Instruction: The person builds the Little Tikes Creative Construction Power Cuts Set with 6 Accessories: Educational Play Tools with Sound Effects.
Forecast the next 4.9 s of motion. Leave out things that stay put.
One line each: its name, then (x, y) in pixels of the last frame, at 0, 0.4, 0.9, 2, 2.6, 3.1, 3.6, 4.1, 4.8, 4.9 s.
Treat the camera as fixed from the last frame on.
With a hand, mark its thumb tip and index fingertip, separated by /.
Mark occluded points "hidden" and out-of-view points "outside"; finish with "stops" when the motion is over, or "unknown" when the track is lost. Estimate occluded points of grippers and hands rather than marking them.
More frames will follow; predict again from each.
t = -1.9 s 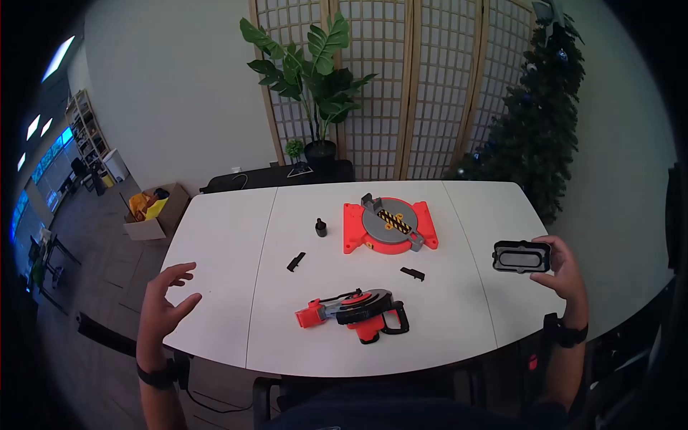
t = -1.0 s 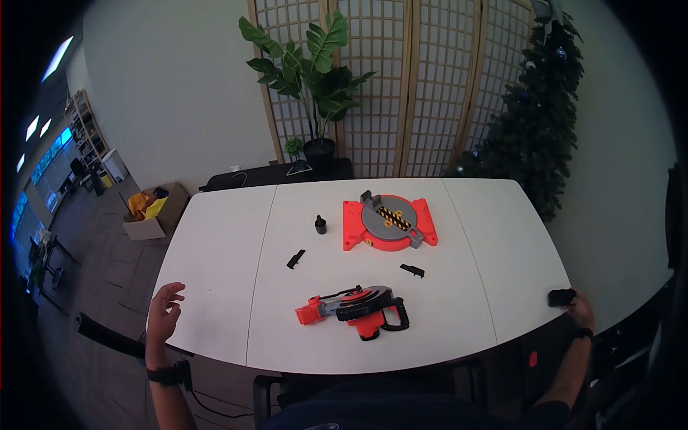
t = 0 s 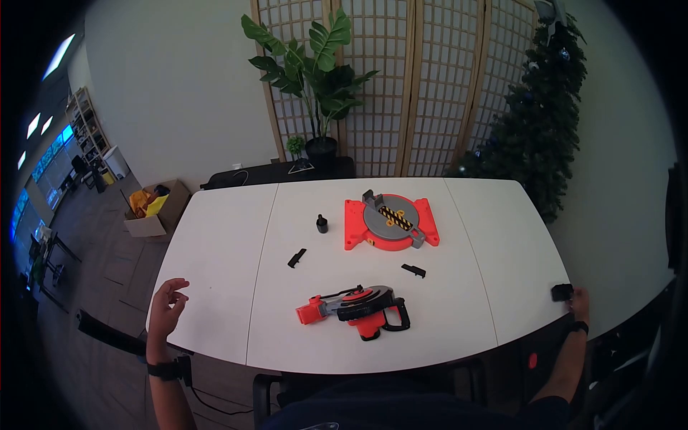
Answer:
orange and black toy saw arm: (358, 309) (358, 309) (358, 309) (358, 309) (359, 307) (358, 299) (310, 210) (289, 201) (289, 207) (289, 208)
flat black plastic fence piece: (414, 270) (414, 270) (414, 270) (414, 270) (414, 270) (414, 270) (412, 268) (412, 262) (417, 217) (416, 218)
left hand: (182, 297)/(182, 279) (184, 296)/(184, 278) (191, 282)/(191, 264) (336, 308)/(339, 280) (347, 324)/(355, 292) (345, 300)/(357, 280) (297, 206)/(290, 193) (277, 190)/(265, 187) (280, 197)/(269, 197) (281, 198)/(269, 197)
right hand: (573, 291)/(573, 286) (571, 290)/(573, 286) (564, 249)/(567, 249) (422, 259)/(428, 244) (411, 251)/(406, 225) (410, 250)/(404, 224) (417, 273)/(415, 259) (419, 265)/(421, 261) (409, 244)/(417, 207) (410, 245)/(416, 206)

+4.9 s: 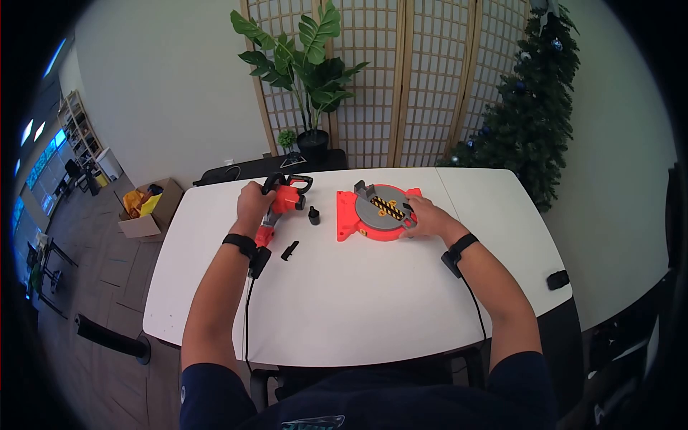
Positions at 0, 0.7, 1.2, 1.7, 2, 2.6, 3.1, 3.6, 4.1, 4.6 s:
orange and black toy saw arm: (281, 201) (294, 204) stops
orange saw base with gray turntable: (384, 209) (383, 212) (381, 231) (374, 245) (374, 243) (371, 248) (368, 252) stops
flat black plastic fence piece: (409, 207) (408, 213) (408, 233) (407, 245) (422, 214) (420, 223) stops
left hand: (272, 191)/(261, 191) (289, 201)/(274, 193) (297, 205)/(281, 194) (338, 271)/(333, 226) (339, 274)/(337, 222) (333, 276)/(334, 227) (349, 245)/(336, 217) (350, 234)/(346, 216) (353, 230)/(355, 210) (358, 229)/(363, 210)
right hand: (403, 234)/(408, 196) (407, 237)/(408, 204) (410, 259)/(408, 223) (404, 274)/(406, 236) (417, 222)/(426, 217) (422, 223)/(426, 214) (411, 277)/(390, 227) stops

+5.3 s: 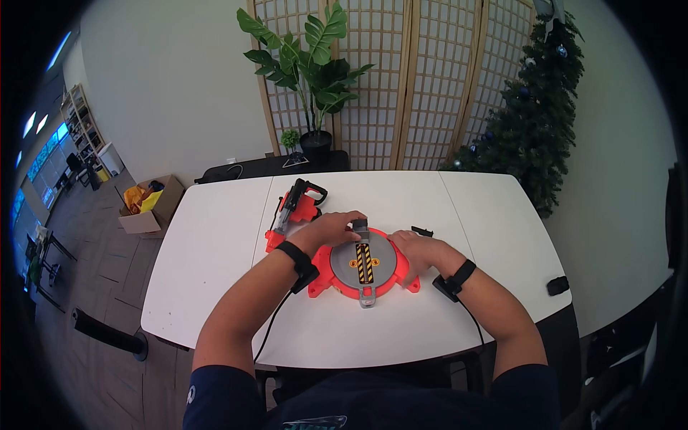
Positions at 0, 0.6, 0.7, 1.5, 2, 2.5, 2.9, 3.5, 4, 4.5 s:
left hand: (358, 237)/(364, 217) (358, 237)/(365, 217) (359, 238)/(365, 215) (327, 285)/(337, 236) (329, 289)/(335, 235) (329, 282)/(332, 231) (328, 280)/(333, 229) (326, 277)/(333, 228) (338, 267)/(334, 226) (337, 268)/(334, 226)
right hand: (407, 285)/(390, 237) (407, 285)/(391, 237) (407, 285)/(391, 236) (405, 284)/(386, 236) (401, 285)/(392, 232) (400, 277)/(393, 229) (405, 273)/(388, 226) (401, 269)/(387, 226) unknown

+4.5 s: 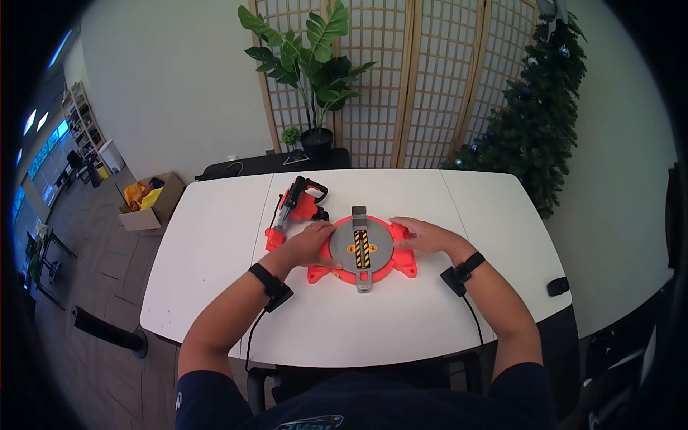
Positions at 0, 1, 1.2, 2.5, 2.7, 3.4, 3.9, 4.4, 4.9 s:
flat black plastic fence piece: hidden (409, 222) (399, 226) (391, 232) (390, 233) (397, 233) (390, 231) stops
left hand: (336, 267)/(334, 225) (337, 267)/(332, 220) (348, 248)/(344, 218) (288, 229)/(270, 214) (282, 224)/(272, 216) (326, 243)/(321, 227) (332, 275)/(327, 222) (331, 275)/(330, 223) unknown
right hand: (396, 247)/(393, 218) (417, 228)/(416, 225) (404, 219)/(398, 223) unknown

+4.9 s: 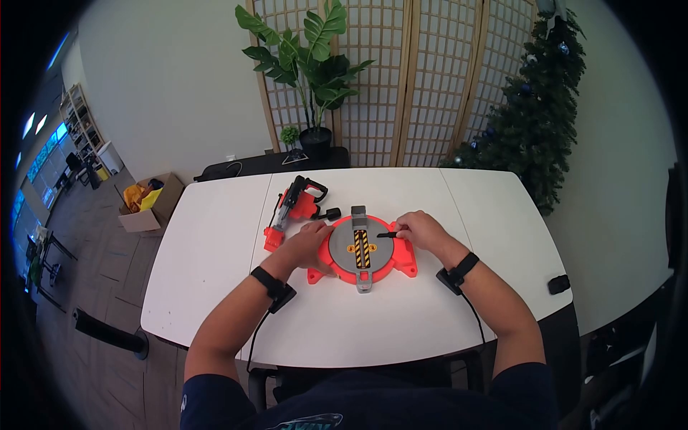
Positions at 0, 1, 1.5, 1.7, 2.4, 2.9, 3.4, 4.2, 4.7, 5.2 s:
flat black plastic fence piece: hidden hidden hidden hidden (293, 244) (296, 241) (299, 218) (321, 233) (331, 238) (334, 240)
right hand: (399, 232)/(399, 228) (398, 263)/(394, 219) (405, 267)/(393, 219) (407, 270)/(394, 221) stops

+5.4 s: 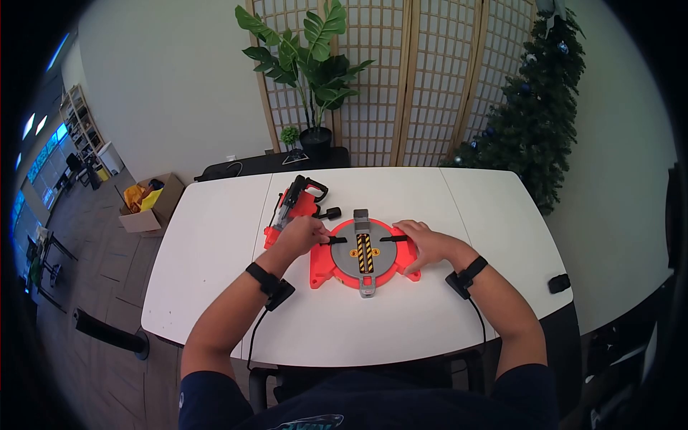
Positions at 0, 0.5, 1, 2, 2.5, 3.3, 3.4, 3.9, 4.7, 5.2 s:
left hand: (325, 237)/(322, 234) (325, 242)/(322, 237) (325, 243)/(323, 236) (325, 245)/(323, 238) (334, 269)/(333, 229) (338, 272)/(335, 230) (338, 273)/(336, 231) (338, 272)/(336, 231) (337, 253)/(330, 220) (301, 193)/(285, 184)

